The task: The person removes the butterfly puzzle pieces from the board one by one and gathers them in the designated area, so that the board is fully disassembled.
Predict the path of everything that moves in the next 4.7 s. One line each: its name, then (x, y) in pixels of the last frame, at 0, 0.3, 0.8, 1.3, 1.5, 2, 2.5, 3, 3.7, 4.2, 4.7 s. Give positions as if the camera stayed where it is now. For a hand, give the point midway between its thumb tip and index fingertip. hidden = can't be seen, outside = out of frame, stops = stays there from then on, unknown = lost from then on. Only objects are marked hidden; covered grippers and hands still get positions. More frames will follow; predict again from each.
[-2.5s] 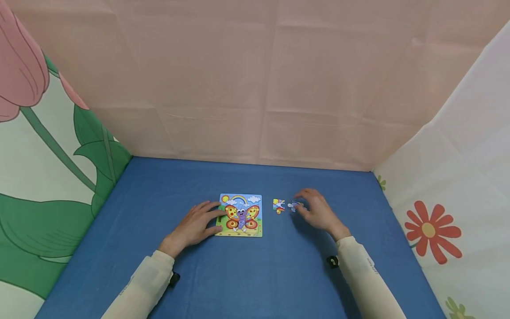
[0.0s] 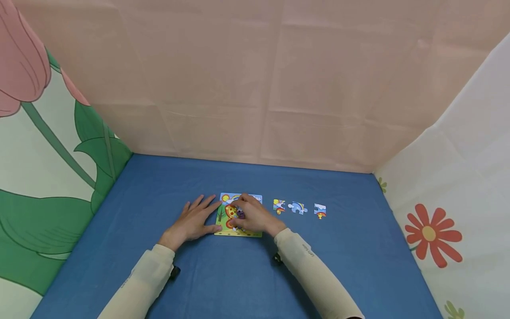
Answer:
green puzzle piece with yellow wing: (226, 213) (226, 213) (226, 212) (226, 212) (226, 212) (227, 212) (230, 211) (256, 212) (279, 224) stops
right hand: (226, 213) (225, 214) (225, 215) (225, 214) (226, 214) (229, 210) (234, 209) (259, 211) (278, 220) stops

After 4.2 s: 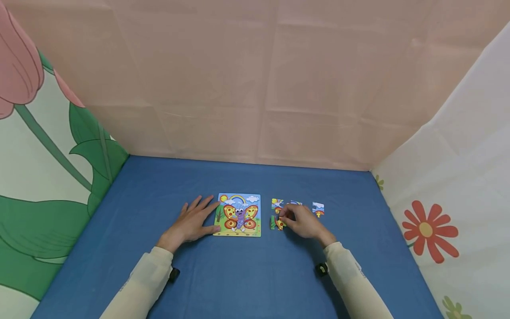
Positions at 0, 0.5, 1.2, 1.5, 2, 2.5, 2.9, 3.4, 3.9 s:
right hand: (277, 219) (277, 220) (276, 219) (274, 218) (260, 216) (242, 215) (236, 214) stops

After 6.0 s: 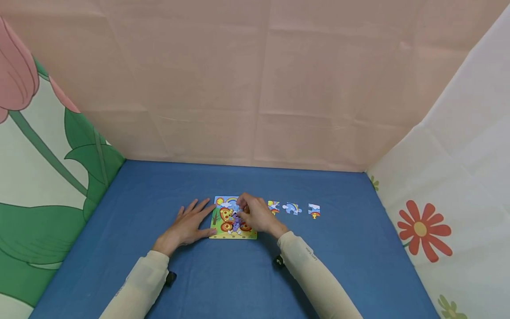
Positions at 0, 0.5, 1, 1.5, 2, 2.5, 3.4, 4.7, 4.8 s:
puzzle piece with purple butterfly face: (237, 215) (239, 213) (249, 214) (264, 214) (278, 217) (292, 225) stops
right hand: (233, 209) (237, 206) (249, 206) (263, 208) (278, 210) (290, 216) (292, 219) (280, 217) (276, 217)

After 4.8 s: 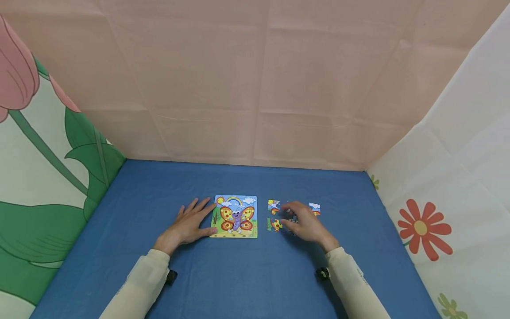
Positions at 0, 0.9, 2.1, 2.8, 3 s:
right hand: (276, 216) (246, 216) (239, 217) stops

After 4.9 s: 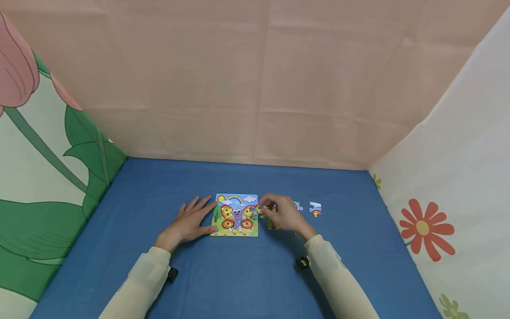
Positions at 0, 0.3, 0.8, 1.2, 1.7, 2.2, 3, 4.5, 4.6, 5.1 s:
puzzle piece with yellow wing and purple tab: hidden (269, 211) (287, 214) (307, 223) (316, 228) stops

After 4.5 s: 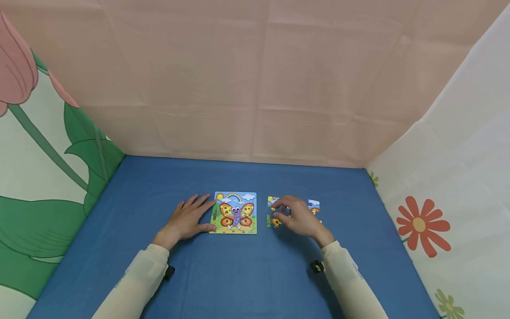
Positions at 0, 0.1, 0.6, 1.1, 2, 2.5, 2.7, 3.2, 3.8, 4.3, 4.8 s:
green corner puzzle piece with orange wing: (222, 224) (222, 224) (222, 224) (222, 224) (222, 223) (222, 224) (222, 224) (222, 223) (222, 223) (226, 222) (250, 224)
right hand: (269, 212) (262, 213) (230, 219) (221, 220) (218, 221) (218, 221) (218, 220) (219, 218) (220, 217) (225, 216) (250, 221)

